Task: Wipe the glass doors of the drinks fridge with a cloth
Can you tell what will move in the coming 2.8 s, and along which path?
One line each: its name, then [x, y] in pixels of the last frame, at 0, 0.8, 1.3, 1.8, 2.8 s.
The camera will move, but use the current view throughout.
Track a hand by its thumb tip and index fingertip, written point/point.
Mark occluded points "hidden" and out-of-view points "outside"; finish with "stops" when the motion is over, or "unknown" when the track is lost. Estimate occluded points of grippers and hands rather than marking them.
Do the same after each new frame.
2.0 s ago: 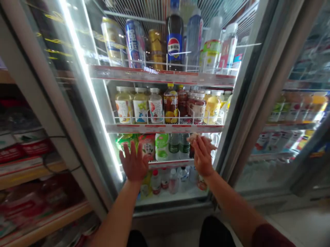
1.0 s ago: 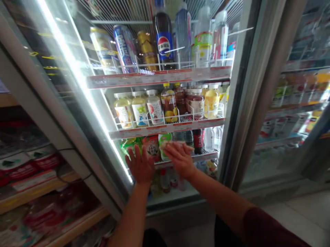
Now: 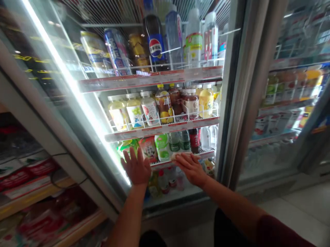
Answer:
small beige cloth: [183, 158] [212, 134] [215, 132] [190, 135] [173, 152]
right hand: [186, 162]/[175, 156] [209, 147]/[210, 138] [211, 146]/[213, 136] [189, 149]/[184, 140] [173, 163]/[163, 157]

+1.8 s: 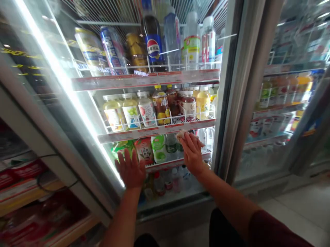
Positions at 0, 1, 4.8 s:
small beige cloth: [186, 137] [169, 154] hidden
right hand: [185, 151]/[181, 142] [169, 165]/[159, 158] unknown

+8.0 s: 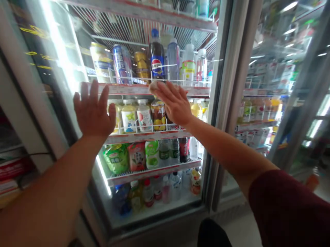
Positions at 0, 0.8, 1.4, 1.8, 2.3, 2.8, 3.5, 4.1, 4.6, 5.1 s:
small beige cloth: [163, 88] [125, 114] [124, 112] [152, 127] [138, 118] [148, 120] [128, 117] [154, 136] [153, 140] [151, 136]
left hand: [117, 107]/[107, 86] [115, 106]/[106, 87] [136, 122]/[145, 108] [147, 128]/[157, 119] [145, 128]/[152, 112] [145, 129]/[155, 116] [145, 128]/[146, 112] [150, 143]/[163, 134] [157, 154]/[165, 143] [155, 147]/[160, 134]
right hand: [166, 107]/[152, 93] [140, 128]/[119, 122] [181, 126]/[178, 112] [185, 129]/[183, 117] stops

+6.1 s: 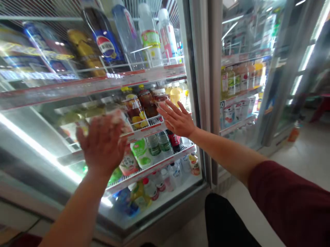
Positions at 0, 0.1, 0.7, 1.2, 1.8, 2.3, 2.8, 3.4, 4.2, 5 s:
small beige cloth: [112, 121] [76, 109] [118, 137] [126, 149] [122, 118] [96, 73] [68, 171] [88, 176] [113, 195] [150, 139]
left hand: [128, 141]/[123, 125] [116, 135]/[99, 116] [130, 151]/[128, 137] [130, 159]/[131, 147] [132, 133]/[130, 116] [110, 99]/[106, 86] [100, 175]/[83, 166] [116, 177]/[95, 173] [129, 189]/[108, 188] [163, 150]/[153, 137]

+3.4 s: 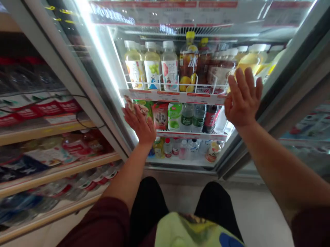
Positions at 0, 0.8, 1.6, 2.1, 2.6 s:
small beige cloth: [135, 110] [146, 134] [195, 103] [202, 104] hidden
left hand: [153, 122]/[139, 111] [157, 137]/[144, 127] [201, 120]/[199, 103] [209, 118]/[208, 99] [211, 148]/[210, 124]
right hand: [228, 97]/[230, 76] [228, 94]/[225, 77] [227, 95]/[226, 74] [230, 93]/[226, 73] [207, 143]/[216, 129]

